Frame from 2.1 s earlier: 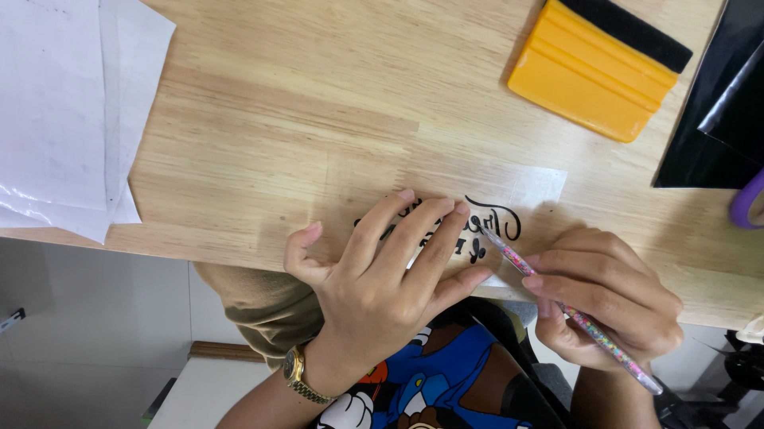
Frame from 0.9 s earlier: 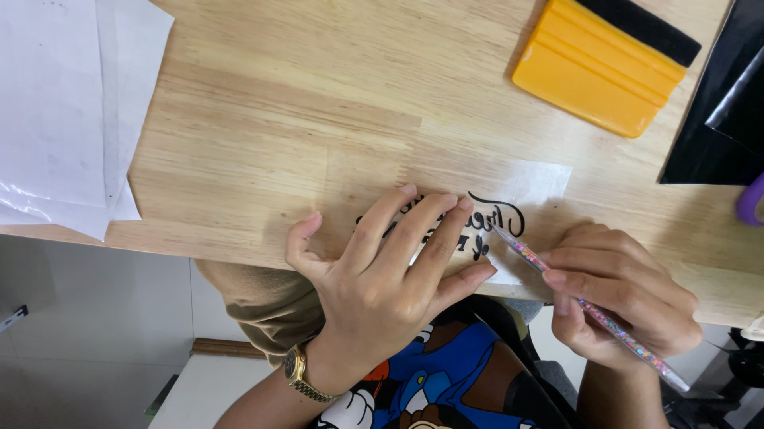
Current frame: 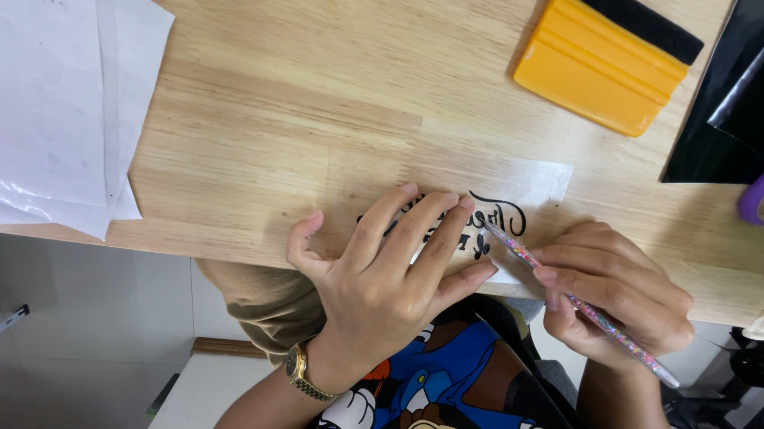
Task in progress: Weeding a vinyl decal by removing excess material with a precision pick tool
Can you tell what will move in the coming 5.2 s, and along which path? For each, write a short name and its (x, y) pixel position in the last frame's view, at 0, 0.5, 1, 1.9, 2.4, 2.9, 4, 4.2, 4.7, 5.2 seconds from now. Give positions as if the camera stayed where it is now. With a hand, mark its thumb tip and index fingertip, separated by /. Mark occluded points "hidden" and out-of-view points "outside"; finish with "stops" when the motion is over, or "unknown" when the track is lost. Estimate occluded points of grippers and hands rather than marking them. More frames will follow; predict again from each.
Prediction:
glitter weeding pen: (580, 304) (581, 304) (584, 302) (586, 300) (636, 304) (596, 320) (574, 301) (575, 300) (603, 297) (583, 303)
clear decal sheet with black lettering: (446, 219) (446, 219) (446, 219) (445, 219) (446, 218) (444, 224) (445, 220) (446, 220) (445, 232) (437, 236)
left hand: (502, 253)/(463, 204) (500, 253)/(464, 205) (499, 252)/(464, 203) (499, 254)/(464, 204) (500, 252)/(463, 208) (508, 267)/(463, 213) (501, 263)/(482, 214) (501, 262)/(484, 212) (505, 293)/(449, 206) (514, 338)/(419, 209)
right hand: (547, 284)/(543, 279) (547, 285)/(544, 278) (549, 288)/(546, 273) (551, 288)/(545, 265) (614, 301)/(604, 277) (562, 306)/(554, 283) (541, 284)/(535, 263) (542, 284)/(537, 263) (583, 304)/(562, 263) (555, 297)/(548, 264)

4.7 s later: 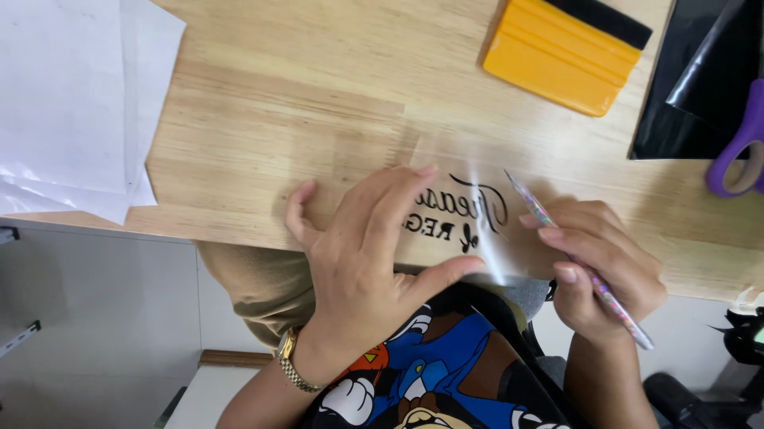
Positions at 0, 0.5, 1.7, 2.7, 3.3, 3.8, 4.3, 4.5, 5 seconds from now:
glitter weeding pen: (578, 260) (559, 266) (643, 315) outside outside (642, 392) (621, 352) (614, 338) (733, 405)
clear decal sheet with black lettering: (432, 209) (426, 214) (451, 150) stops
left hand: (485, 256)/(431, 178) (498, 303)/(402, 178) (330, 256)/(353, 239) (465, 389)/(470, 371) (487, 403)/(494, 371) unknown
right hand: (559, 266)/(541, 234) (534, 261)/(526, 233) (590, 298)/(601, 272) outside/(579, 416) outside/(578, 398) unknown

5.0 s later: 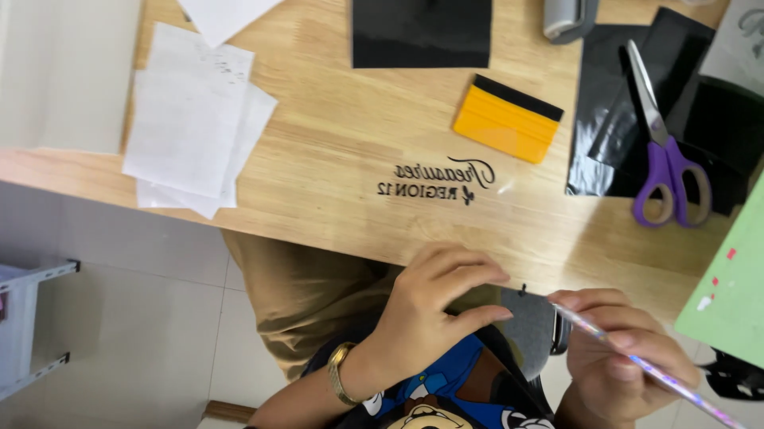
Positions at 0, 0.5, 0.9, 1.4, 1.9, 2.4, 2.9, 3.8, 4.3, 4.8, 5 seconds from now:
glitter weeding pen: (642, 363) (687, 398) (684, 390) (624, 340) (527, 286) (558, 273) (519, 291) (485, 284) (486, 286) (502, 286) (520, 281)
clear decal sheet with black lettering: (437, 181) (437, 181) (437, 181) (437, 181) (437, 181) (437, 196) (424, 216) stops
left hand: (508, 315)/(503, 277) (516, 295)/(543, 219) (516, 311)/(531, 214) (432, 296)/(446, 224) (395, 238)/(361, 193) (453, 281)/(458, 254) (425, 256)/(421, 252) (422, 231)/(413, 227) (422, 232)/(414, 228) (419, 231)/(420, 236) (418, 232)/(421, 238)
right hand: (625, 369)/(610, 340) (654, 388)/(639, 363) (657, 384)/(640, 360) (602, 343)/(591, 311) (503, 264)/(506, 261) (546, 267)/(543, 258) (494, 279)/(498, 274) (463, 276)/(466, 271) (465, 278)/(467, 273) (477, 277)/(480, 271) (495, 278)/(501, 272)

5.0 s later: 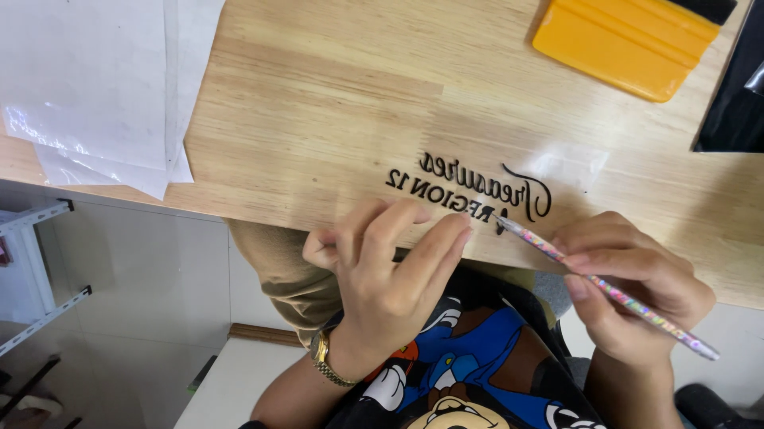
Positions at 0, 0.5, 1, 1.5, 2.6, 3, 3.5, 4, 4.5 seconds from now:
glitter weeding pen: (604, 286) (703, 250) (642, 239) (641, 238) (642, 241) stops
clear decal sheet with black lettering: (467, 188) (474, 191) (481, 190) (483, 188) stops
left hand: (459, 215)/(464, 226) (448, 217)/(457, 224) (455, 206)/(468, 226) (443, 210)/(458, 230) (453, 202)/(461, 222) (443, 199)/(457, 223) (463, 205)/(469, 226) (464, 204)/(464, 215) (401, 227)/(401, 213)
right hand: (566, 278)/(573, 267) (683, 273)/(663, 248) (607, 249)/(591, 226) (604, 249)/(590, 226) (603, 251)/(588, 229) (599, 250)/(586, 229) (596, 249)/(584, 229) (597, 249)/(585, 229) (600, 254)/(586, 232)

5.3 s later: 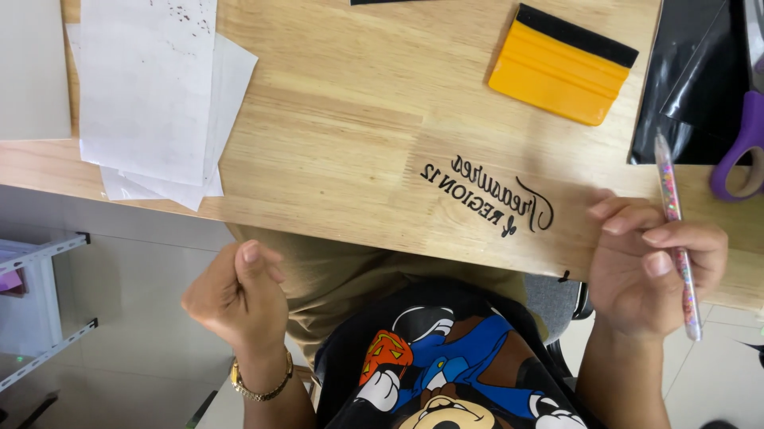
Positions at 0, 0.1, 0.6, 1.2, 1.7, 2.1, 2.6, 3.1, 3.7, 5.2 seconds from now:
glitter weeding pen: (677, 234) (679, 236) (600, 267) (586, 272) (577, 276) (577, 276) (585, 275) (580, 275) (576, 278) (565, 282)
left hand: (252, 237)/(274, 246) (238, 233)/(252, 223) (450, 236)/(445, 227) (513, 230)/(489, 185) (514, 228)/(489, 179) stops
right hand: (656, 259)/(657, 242) (650, 262)/(655, 242) (581, 257)/(580, 249) (545, 257)/(558, 253) (539, 258)/(551, 257) (540, 258)/(552, 259) (547, 256)/(559, 256) (541, 255)/(555, 257) (538, 258)/(552, 259) (532, 261)/(547, 264)

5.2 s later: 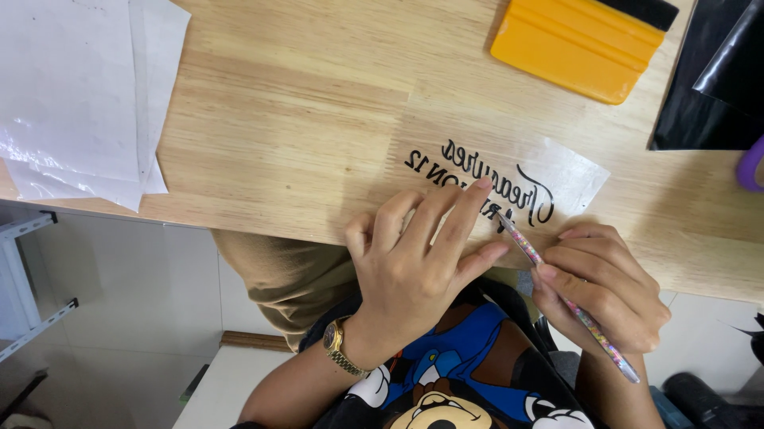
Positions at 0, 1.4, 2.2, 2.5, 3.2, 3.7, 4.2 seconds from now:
glitter weeding pen: (566, 297) (564, 296) (662, 356) (630, 379) (611, 366) (639, 373) (621, 341)
right hand: (529, 271)/(546, 275) (527, 266)/(543, 273) (622, 328)/(633, 327) (598, 338)/(605, 348) (585, 331)/(585, 344) (604, 337)/(606, 340) (586, 312)/(589, 300)

